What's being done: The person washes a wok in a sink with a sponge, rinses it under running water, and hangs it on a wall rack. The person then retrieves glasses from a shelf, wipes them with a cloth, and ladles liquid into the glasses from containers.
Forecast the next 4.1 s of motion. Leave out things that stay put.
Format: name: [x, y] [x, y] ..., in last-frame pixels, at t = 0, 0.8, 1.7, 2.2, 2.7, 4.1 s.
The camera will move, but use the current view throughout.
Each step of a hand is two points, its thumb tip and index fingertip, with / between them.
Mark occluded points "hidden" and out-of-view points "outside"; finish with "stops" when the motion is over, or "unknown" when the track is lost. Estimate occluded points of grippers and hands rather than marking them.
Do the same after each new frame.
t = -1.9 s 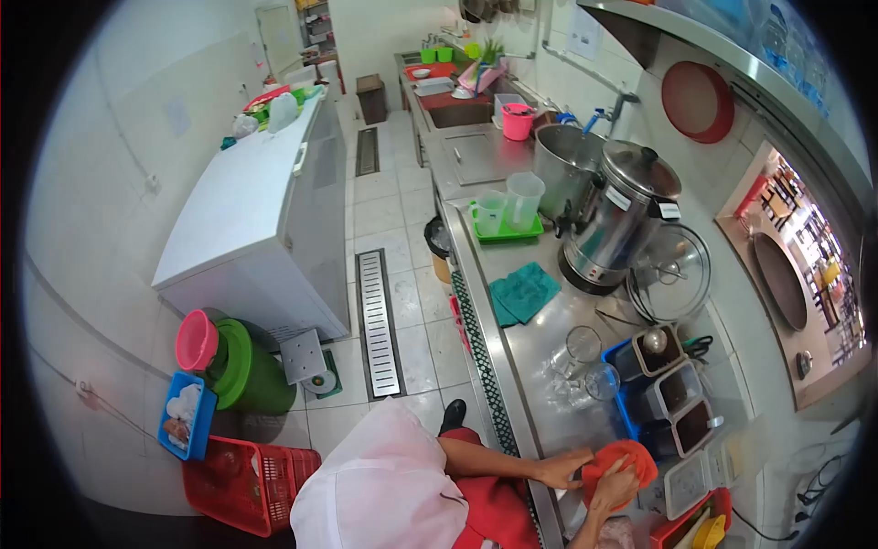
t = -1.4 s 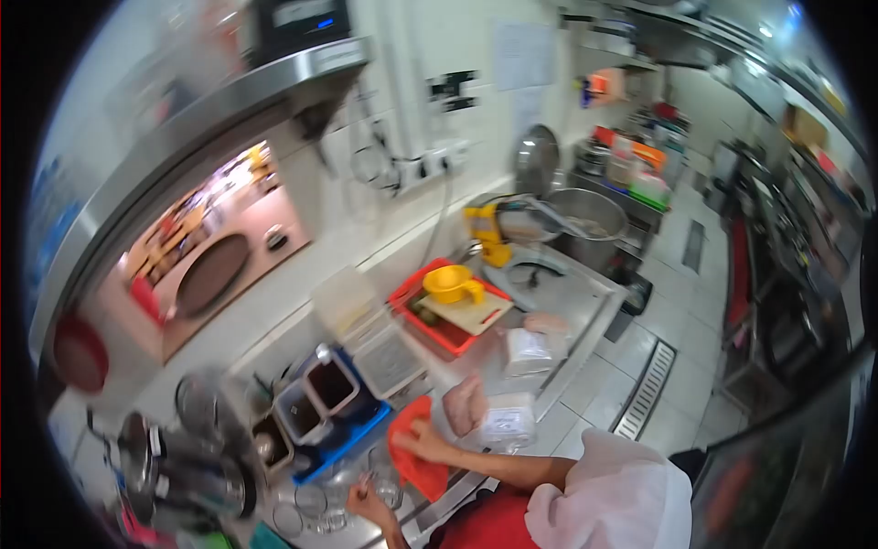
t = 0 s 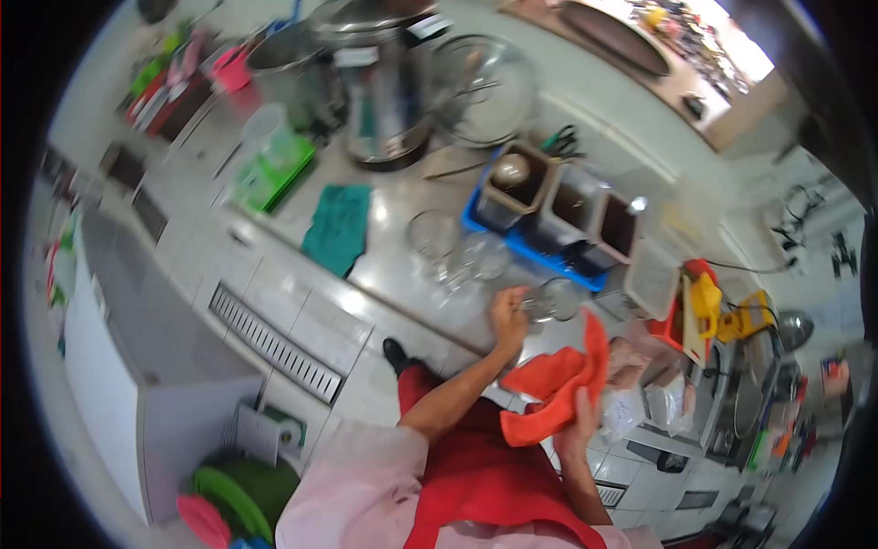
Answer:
orange cloth: [560, 384] [420, 233] [437, 190] [443, 215] [450, 232] [706, 313]
clear glass mug: [479, 259] [479, 259] [479, 259] [479, 259] [479, 259] [488, 274]
left hand: [518, 299]/[523, 288] [462, 279]/[447, 255] [470, 275]/[464, 249] [448, 275]/[449, 269] [431, 285]/[421, 289] [459, 291]/[454, 295]
right hand: [581, 389]/[582, 368] [416, 248]/[422, 245] [417, 206]/[427, 199] [428, 230]/[441, 220] [465, 232]/[467, 230] [707, 305]/[727, 308]

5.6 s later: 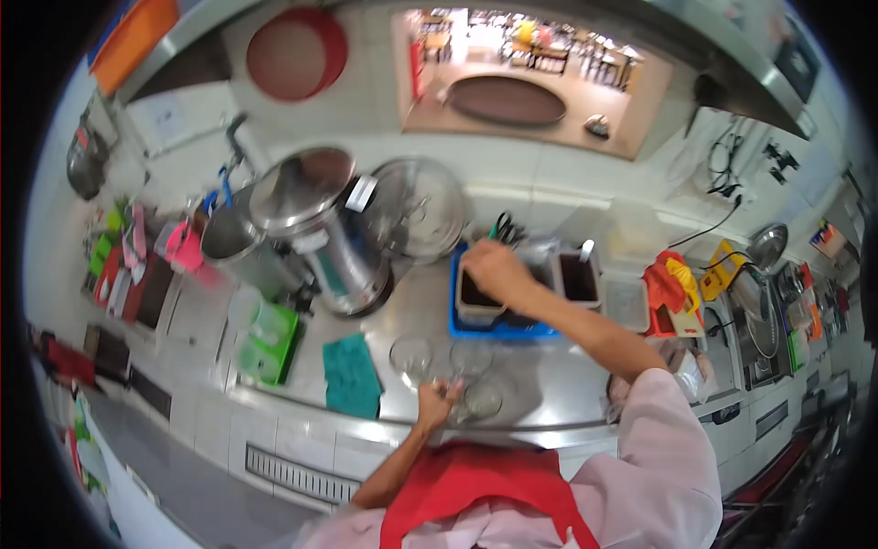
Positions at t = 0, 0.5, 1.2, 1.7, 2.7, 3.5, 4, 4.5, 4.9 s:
clear glass mug: [477, 402] [473, 405] [496, 367] [499, 375] [484, 364] [485, 335] [462, 336] [463, 338] [466, 320]
clear glass mug: [413, 361] [432, 347] [471, 313] [480, 301] [413, 334] [428, 309] [377, 346] [386, 326] [393, 323]
clear glass mug: [469, 361] [464, 368] [506, 345] [534, 350] [473, 339] [498, 304] [430, 323] [433, 323] [436, 309]
steel ladle with copper tint: hidden [499, 241] [510, 262] [505, 276] [504, 268] [501, 264] [500, 292] [501, 259] [494, 299]
left hand: [462, 382]/[451, 394] [461, 374]/[455, 382] [490, 342]/[486, 344] [485, 343]/[483, 340] [461, 336]/[457, 349] [458, 312]/[456, 317] [432, 326]/[430, 342] [435, 316]/[430, 323] [436, 304]/[434, 312]
right hand: [473, 272]/[469, 263] [489, 249]/[498, 254] [511, 257]/[520, 260] [557, 319]/[553, 308] [510, 261]/[513, 260] [546, 311]/[541, 300] [515, 315]/[507, 300] [506, 241]/[512, 253] [515, 327]/[506, 309]

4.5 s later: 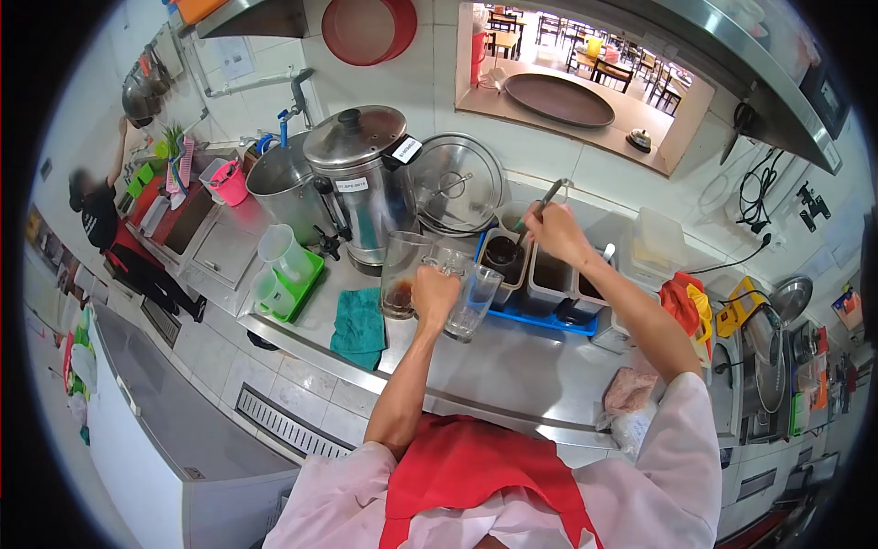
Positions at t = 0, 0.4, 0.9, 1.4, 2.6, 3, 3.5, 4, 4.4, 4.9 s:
clear glass mug: [473, 301] [479, 286] [472, 298] [423, 349] [569, 389] [568, 381] [562, 390] [555, 399] [547, 389] [554, 384]
clear glass mug: [403, 274] [411, 274] [411, 267] [361, 311] [515, 350] [512, 347] [510, 342] [547, 326] [545, 316] [544, 311]
clear glass mug: [446, 266] [448, 256] [450, 260] [413, 305] [563, 353] [551, 346] [556, 348] [580, 358] [575, 349] [578, 340]
steel ladle with copper tint: [523, 233] [507, 261] [516, 244] [491, 297] stops
dark steel ladle: hidden hidden hidden hidden [584, 256] [574, 259] [574, 260] [571, 264] [575, 262] [576, 303]
left hand: [451, 275]/[446, 281] [454, 264]/[451, 273] [448, 275]/[445, 283] [395, 328]/[389, 333] [554, 376]/[550, 384] [547, 369]/[539, 382] [543, 373]/[535, 381] [552, 370]/[542, 373] [546, 363]/[539, 364] [553, 360]/[541, 361]
right hand: [529, 214]/[534, 227] [521, 290]/[516, 269] [504, 325]/[505, 309] [478, 349]/[469, 328] [566, 271]/[573, 270] [562, 258]/[557, 261] [572, 251]/[564, 256] [600, 232]/[590, 240] [626, 233]/[610, 240] [618, 335]/[609, 326]

